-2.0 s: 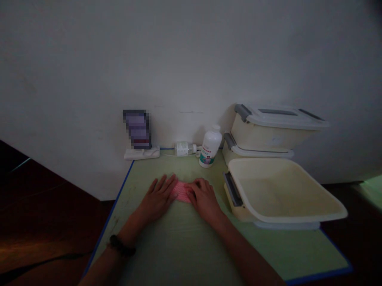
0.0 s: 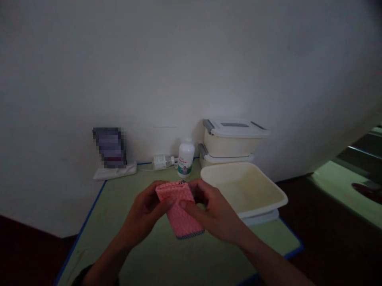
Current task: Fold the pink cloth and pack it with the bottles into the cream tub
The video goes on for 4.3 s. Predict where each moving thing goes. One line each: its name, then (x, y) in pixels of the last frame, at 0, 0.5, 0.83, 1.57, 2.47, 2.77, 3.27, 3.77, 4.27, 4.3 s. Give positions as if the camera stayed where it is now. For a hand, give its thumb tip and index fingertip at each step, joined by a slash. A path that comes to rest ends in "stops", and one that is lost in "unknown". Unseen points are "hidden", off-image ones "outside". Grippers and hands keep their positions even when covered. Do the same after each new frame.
pink cloth: (181, 209) (230, 179) (225, 197) (220, 204) (219, 197) stops
left hand: (174, 199)/(175, 190) (211, 174)/(210, 166) (208, 177)/(209, 170) (210, 176)/(208, 171) (156, 194)/(155, 195) (162, 182)/(162, 183) (190, 165)/(180, 144) (176, 180)/(176, 177) (183, 181)/(185, 183) (184, 181)/(186, 181)
right hand: (183, 205)/(181, 195) (226, 171)/(222, 167) (223, 190)/(219, 189) (216, 193)/(218, 191) (170, 201)/(169, 202) (177, 201)/(173, 197) (181, 209)/(179, 198) (190, 232)/(183, 214) (211, 190)/(205, 181) (212, 190)/(206, 180)

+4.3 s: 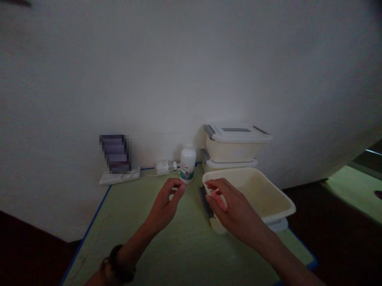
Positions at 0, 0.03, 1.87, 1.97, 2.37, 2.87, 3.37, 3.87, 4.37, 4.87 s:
open cream tub: (249, 197) (249, 197) (176, 223) (176, 224) (177, 225) (177, 226) (176, 229) (175, 222) (180, 222) (182, 221)
white bottle with teal label: (187, 164) (187, 164) (187, 162) (186, 163) (188, 147) (173, 179) (172, 209) (175, 210) (172, 209) (167, 212)
left hand: (184, 187)/(186, 188) (185, 187)/(187, 187) (154, 194)/(160, 193) (154, 193)/(159, 194) (154, 192)/(159, 195) (153, 192)/(160, 192) (145, 198)/(157, 192) (145, 199)/(157, 191) (154, 188)/(161, 188) (154, 185)/(159, 187)
right hand: (211, 197)/(205, 187) (213, 196)/(206, 186) (183, 171)/(188, 158) (183, 170)/(187, 158) (183, 156)/(190, 142) (173, 192)/(175, 169) (182, 226)/(175, 198) (185, 224)/(177, 195) (175, 200)/(183, 191) (179, 171)/(186, 169)

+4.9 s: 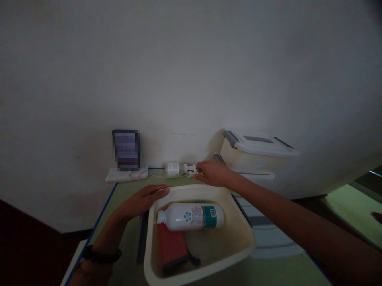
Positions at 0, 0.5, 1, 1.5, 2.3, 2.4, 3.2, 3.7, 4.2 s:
open cream tub: (197, 234) (191, 235) (183, 235) (184, 234) (184, 245) stops
clear pump bottle: (176, 168) (176, 168) (176, 168) (175, 168) (175, 159) (173, 170) (176, 237) (170, 246) (165, 257)
left hand: (169, 191)/(170, 191) (166, 193)/(169, 202) (158, 195)/(161, 201) (159, 195)/(162, 200) (155, 180)/(143, 154) (158, 187)/(147, 152) (156, 252)/(174, 200) (152, 256)/(172, 212) (150, 260)/(169, 222)
right hand: (194, 176)/(200, 175) (197, 178)/(201, 183) (195, 177)/(196, 175) (189, 174)/(184, 169) (198, 163)/(197, 164) (200, 170)/(198, 170) (194, 229)/(188, 213) (190, 254)/(183, 219) (184, 270)/(176, 226)

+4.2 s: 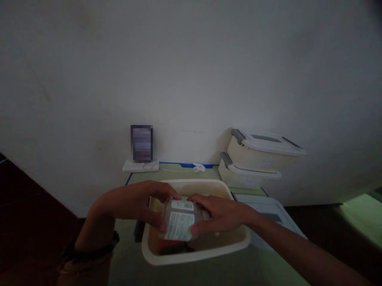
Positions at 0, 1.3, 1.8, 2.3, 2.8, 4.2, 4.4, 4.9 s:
clear pump bottle: (183, 220) (183, 235) (188, 229) (184, 236) stops
left hand: (166, 229)/(181, 203) (183, 246)/(186, 221) unknown
right hand: (194, 241)/(186, 210) (218, 242)/(209, 234) (216, 227)/(214, 225) (213, 234)/(209, 230) (209, 238)/(206, 234) (208, 221)/(203, 221) (209, 201)/(206, 202) (202, 172)/(199, 170)

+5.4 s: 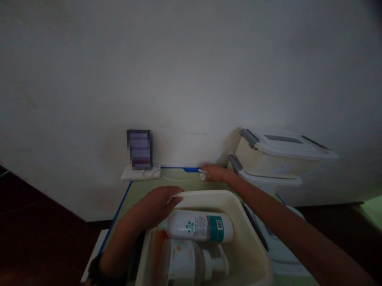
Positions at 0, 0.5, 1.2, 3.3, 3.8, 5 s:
white spray nozzle with tube: (204, 174) (203, 172) (211, 175) (229, 260) (230, 258) (249, 281)
left hand: (180, 198)/(184, 197) (180, 198)/(184, 197) (182, 197)/(184, 195) (170, 240)/(173, 247) (177, 236)/(177, 242) (178, 213)/(180, 201)
right hand: (207, 181)/(201, 175) (203, 181)/(202, 174) (209, 183)/(209, 176) (223, 273)/(213, 254) (225, 278)/(218, 252) (241, 232)/(232, 224)

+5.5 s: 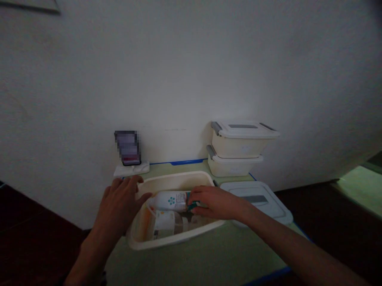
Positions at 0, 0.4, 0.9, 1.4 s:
left hand: (149, 191)/(143, 182) (150, 204)/(156, 200) (145, 204)/(146, 208) (157, 203)/(158, 211)
right hand: (193, 210)/(189, 208) (169, 220)/(168, 218) (154, 229)/(152, 225) (169, 198)/(168, 204)

